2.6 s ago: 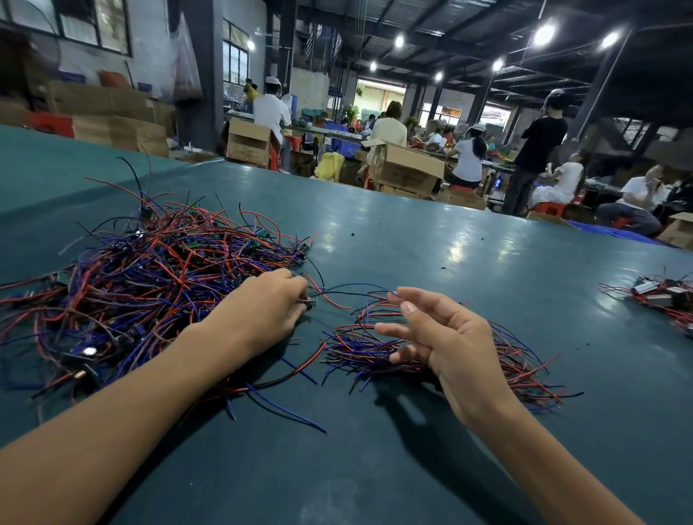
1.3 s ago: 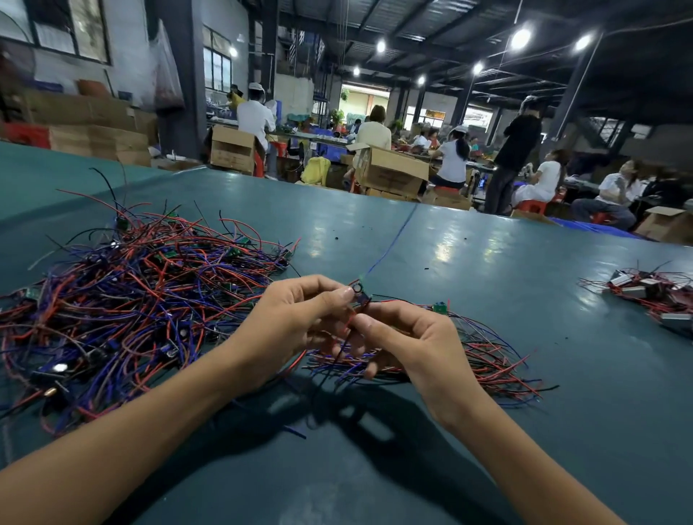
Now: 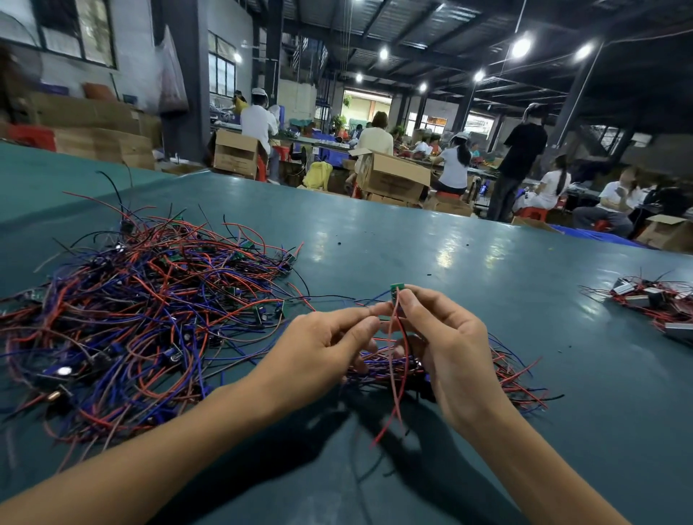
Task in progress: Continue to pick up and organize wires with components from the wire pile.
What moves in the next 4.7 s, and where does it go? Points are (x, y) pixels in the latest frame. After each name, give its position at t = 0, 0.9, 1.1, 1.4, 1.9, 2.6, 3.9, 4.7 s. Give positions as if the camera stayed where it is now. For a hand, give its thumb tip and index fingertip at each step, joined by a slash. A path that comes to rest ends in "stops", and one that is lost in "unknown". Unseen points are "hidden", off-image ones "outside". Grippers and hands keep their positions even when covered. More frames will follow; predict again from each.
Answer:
small circuit board with red, blue and black wires: (397, 293) (363, 346) (369, 354) (369, 367) (356, 395) (377, 345) (357, 309) (306, 289)
left hand: (374, 322)/(391, 310) (355, 307)/(361, 322) (358, 305)/(367, 320) (368, 314)/(379, 332) (328, 283)/(330, 302) (367, 302)/(374, 331) (348, 312)/(358, 297) (309, 294)/(312, 286)
right hand: (404, 298)/(389, 295) (360, 334)/(347, 334) (355, 333)/(355, 349) (356, 336)/(336, 346) (335, 360)/(329, 393) (369, 310)/(349, 332) (352, 329)/(336, 346) (339, 389)/(325, 396)

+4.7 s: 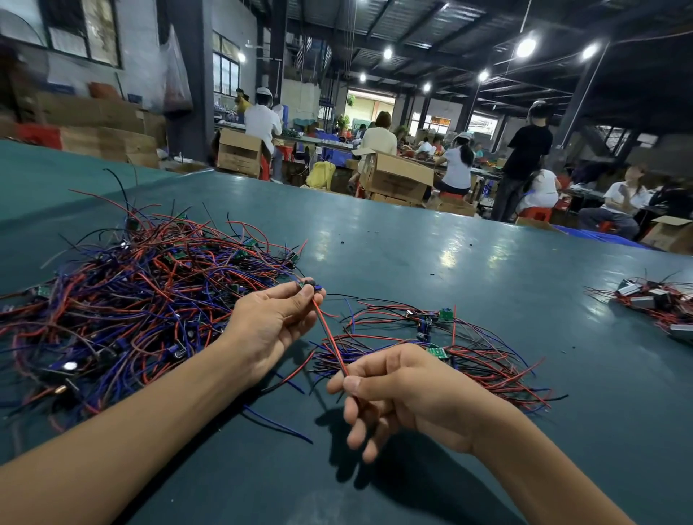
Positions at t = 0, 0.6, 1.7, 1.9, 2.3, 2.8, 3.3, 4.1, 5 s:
small circuit board with red, blue and black wires: (310, 287) (340, 287) (359, 308) (378, 329) (374, 312) (375, 318) (435, 348) (419, 350) (419, 350)
left hand: (313, 292)/(316, 284) (339, 293)/(354, 286) (353, 317)/(381, 317) (373, 342)/(370, 342) (358, 328)/(360, 307) (360, 324)/(363, 320) (361, 346)/(360, 342) (283, 302)/(301, 289) (269, 311)/(276, 299)
right hand: (342, 387)/(328, 393) (373, 406)/(358, 449) (394, 305)/(362, 309) (382, 311)/(364, 308) (395, 311)/(381, 305) (450, 285)/(430, 294) (528, 300)/(506, 313) (467, 296)/(503, 259) (356, 390)/(336, 394)

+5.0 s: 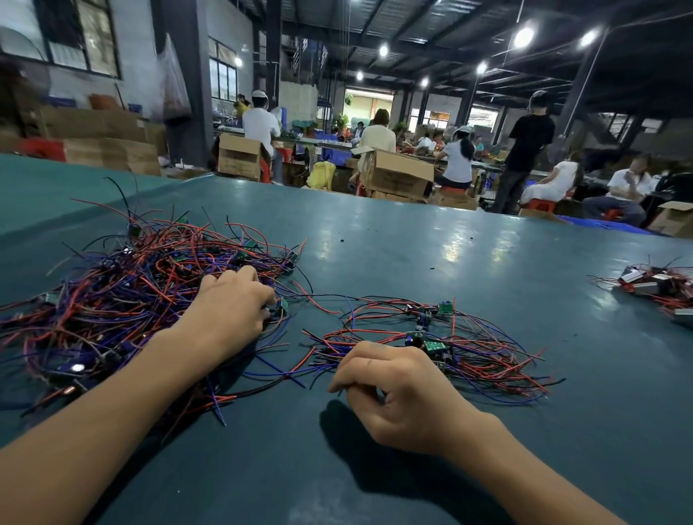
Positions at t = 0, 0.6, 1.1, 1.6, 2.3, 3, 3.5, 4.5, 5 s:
small circuit board with red, blue and black wires: hidden hidden (283, 246) (361, 318) (345, 307) (321, 307) (336, 309) (397, 285) (386, 304)
left hand: (269, 309)/(276, 297) (278, 290)/(269, 285) (297, 253)/(287, 215) (355, 309)/(369, 296) (355, 310)/(345, 300) (334, 319)/(322, 306) (348, 322)/(343, 305) (359, 300)/(357, 310) (374, 312)/(382, 332)
right hand: (353, 381)/(334, 386) (355, 380)/(335, 382) (356, 378)/(335, 380) (376, 297)/(344, 337) (396, 290)/(375, 297) (429, 283)/(421, 291) (452, 278)/(444, 294) (406, 289)/(388, 286) (393, 303)/(375, 298)

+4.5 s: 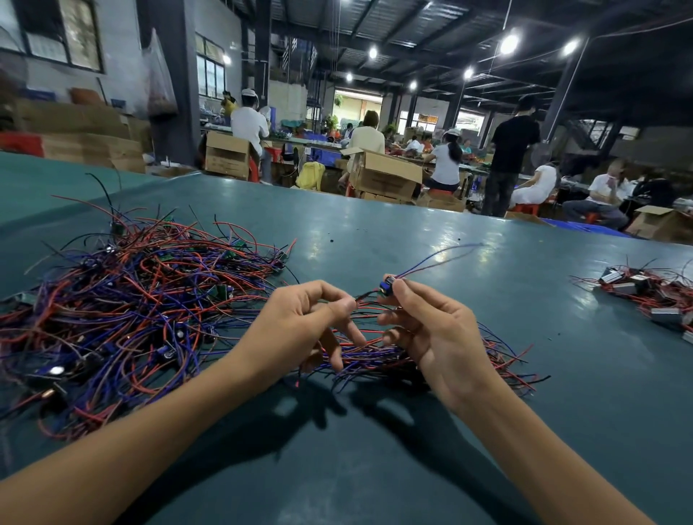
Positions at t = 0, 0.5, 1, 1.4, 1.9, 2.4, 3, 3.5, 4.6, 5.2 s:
small circuit board with red, blue and black wires: (388, 286) (377, 305) (379, 302) (394, 297) (418, 285) (434, 278) (438, 283) (427, 289) (389, 275) (395, 277)
left hand: (350, 301)/(347, 311) (365, 313)/(372, 333) (367, 325)/(366, 336) (380, 350)/(374, 362) (374, 350)/(378, 352) (348, 309)/(341, 321) (365, 350)/(346, 348) (332, 294)/(326, 307) (279, 250)/(279, 287) (293, 261)/(294, 290)
right hand: (397, 290)/(379, 287) (384, 303)/(366, 299) (374, 308)/(370, 301) (388, 301)/(385, 294) (408, 287)/(410, 280) (423, 279)/(424, 274) (426, 284)/(425, 286) (455, 276)/(446, 284) (431, 274)/(426, 284) (468, 269)/(460, 279)

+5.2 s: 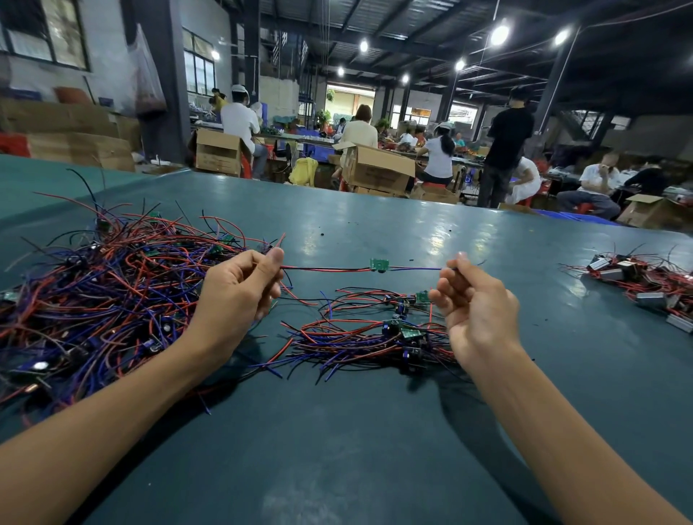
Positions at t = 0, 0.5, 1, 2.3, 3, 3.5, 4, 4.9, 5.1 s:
small circuit board with red, blue and black wires: (379, 265) (407, 314) (399, 310) hidden hidden hidden hidden hidden hidden
small circuit board with red, blue and black wires: (267, 309) (267, 309) (267, 309) (267, 309) (273, 273) (278, 246) (367, 274) (360, 292) (364, 293)
left hand: (277, 252)/(279, 281) (324, 315)/(315, 325) (299, 285)/(308, 277) (216, 293)/(217, 285) (286, 310)/(272, 301) (265, 264)/(254, 262) (337, 281)/(328, 284) (315, 265)/(340, 271) (312, 261)/(337, 254)
right hand: (453, 256)/(445, 266) (499, 289)/(499, 290) (450, 259)/(449, 249) (355, 333)/(346, 335) (352, 341)/(339, 342) (352, 338)/(341, 338) (374, 276)/(357, 287) (366, 295)/(335, 294) (369, 290)/(325, 294)

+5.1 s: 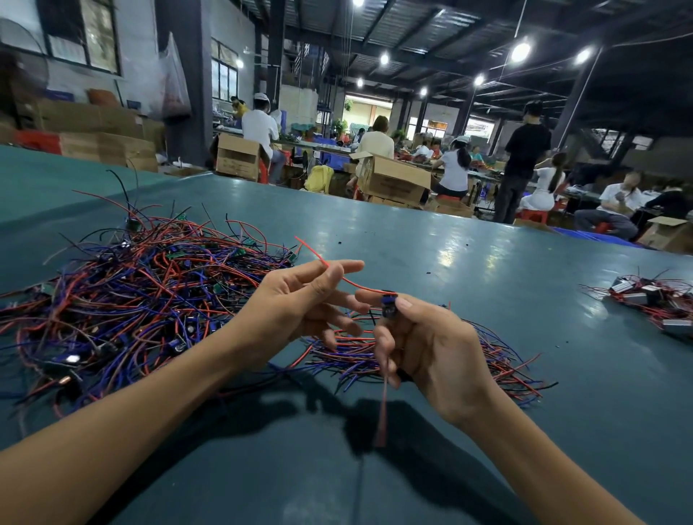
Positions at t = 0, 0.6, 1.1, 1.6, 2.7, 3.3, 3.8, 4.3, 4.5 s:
small circuit board with red, blue and black wires: (389, 304) (375, 315) (363, 322) (431, 274) (417, 321) (417, 321) (417, 321) hidden hidden
small circuit board with red, blue and black wires: (218, 288) (218, 288) (218, 288) (218, 288) hidden hidden (306, 265) (348, 301) (358, 301)
left hand: (340, 270)/(364, 264) (347, 283)/(365, 240) (344, 283)/(336, 232) (319, 268)/(321, 243) (235, 302)/(233, 292) (254, 279)/(244, 265) (311, 268)/(302, 257) (353, 314)/(339, 297) (341, 283)/(334, 289)
right hand: (395, 303)/(350, 303) (380, 312)/(341, 323) (370, 313)/(328, 332) (435, 271)/(410, 263) (512, 284)/(535, 264) (289, 408)/(264, 415) (334, 337)/(314, 331) (352, 297)/(339, 301) (357, 295)/(347, 299)

